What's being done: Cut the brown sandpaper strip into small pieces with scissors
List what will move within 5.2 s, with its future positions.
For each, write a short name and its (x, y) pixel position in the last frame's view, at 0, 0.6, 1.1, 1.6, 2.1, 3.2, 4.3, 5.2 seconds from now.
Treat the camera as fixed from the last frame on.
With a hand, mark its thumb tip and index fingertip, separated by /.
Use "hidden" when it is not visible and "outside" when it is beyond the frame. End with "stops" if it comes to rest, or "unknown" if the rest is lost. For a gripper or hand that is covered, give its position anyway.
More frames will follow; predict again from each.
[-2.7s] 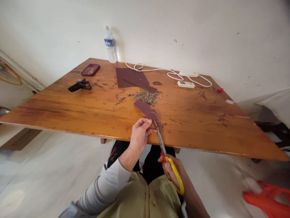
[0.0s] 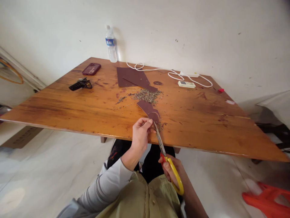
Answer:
red and yellow handled scissors: (165, 157) (164, 159) (165, 158) (163, 159) (162, 158) (160, 156) (159, 156) (157, 156)
brown sandpaper strip: (149, 110) (147, 111) (146, 111) (144, 111) stops
left hand: (155, 120)/(150, 124) (151, 118)/(147, 123) (151, 120)/(147, 125) (154, 120)/(145, 126) stops
right hand: (163, 159)/(160, 165) (165, 162)/(155, 162) (165, 162)/(155, 162) (162, 162)/(154, 165) (162, 160)/(152, 162) (160, 158)/(152, 164) (158, 157)/(152, 166) (159, 159)/(148, 162)

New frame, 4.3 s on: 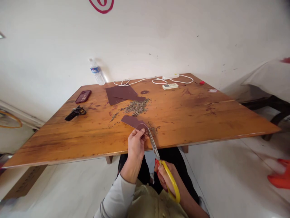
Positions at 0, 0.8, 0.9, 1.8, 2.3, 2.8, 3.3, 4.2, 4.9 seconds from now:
red and yellow handled scissors: (159, 160) (158, 161) (158, 161) (163, 159) (165, 159) (165, 158) (191, 155) (195, 155) (188, 156)
brown sandpaper strip: (135, 123) (134, 123) (134, 123) (136, 122) (137, 123) (140, 117) (162, 141) (149, 111) (134, 106)
left hand: (147, 128)/(139, 136) (146, 129)/(139, 135) (146, 129)/(138, 136) (146, 129)/(140, 133) (141, 132)/(140, 130) (138, 122)/(137, 128) (149, 139)/(147, 142) (141, 115)/(144, 117) (128, 111)/(128, 114)
right hand: (158, 162)/(157, 173) (159, 164)/(152, 170) (159, 164)/(151, 169) (167, 159)/(155, 166) (162, 159)/(156, 167) (161, 158)/(157, 167) (183, 155)/(175, 156) (186, 155)/(177, 156) (180, 155)/(173, 156)

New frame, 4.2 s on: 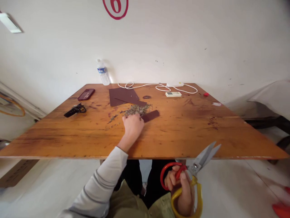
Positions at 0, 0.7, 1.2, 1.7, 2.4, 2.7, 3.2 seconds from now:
red and yellow handled scissors: (191, 172) (184, 172) (173, 162) (157, 160) (155, 164) stops
brown sandpaper strip: (148, 117) (134, 110) (138, 110) (140, 110) (142, 114) (143, 118) (141, 117)
left hand: (140, 120)/(142, 123) (127, 114)/(127, 118) (134, 116)/(132, 121) (145, 115)/(140, 117) (147, 121)/(142, 122) (148, 123)/(140, 125) (147, 121)/(140, 123)
right hand: (181, 171)/(173, 171) (175, 170)/(168, 169) (170, 163)/(160, 167) (160, 160)/(150, 172) (153, 166)/(146, 172) (156, 166)/(146, 171) (157, 166)/(147, 173)

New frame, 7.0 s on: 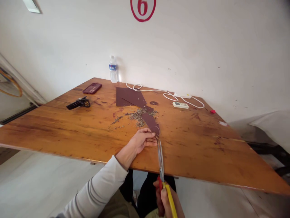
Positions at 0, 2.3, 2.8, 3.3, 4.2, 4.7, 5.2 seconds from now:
red and yellow handled scissors: (163, 180) hidden (164, 181) (165, 182) (167, 180) (170, 178) (174, 176)
brown sandpaper strip: (151, 124) (151, 123) (149, 120) (150, 121) (151, 121) (152, 120) (155, 116)
left hand: (159, 135)/(152, 135) (159, 134)/(151, 135) (157, 131)/(150, 133) (159, 132)/(152, 135) (161, 131)/(153, 135) (163, 130)/(157, 132) (165, 126)/(160, 127)

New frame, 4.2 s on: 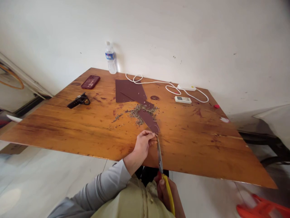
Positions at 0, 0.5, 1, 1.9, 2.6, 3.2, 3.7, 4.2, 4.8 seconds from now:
red and yellow handled scissors: (162, 173) (165, 172) (168, 171) (171, 172) (171, 174) (171, 175) stops
left hand: (159, 133)/(152, 135) (160, 132)/(155, 133) (162, 131)/(157, 132) (165, 127)/(153, 129) (163, 128)/(152, 130) (163, 128)/(152, 130) (163, 129)/(152, 131) stops

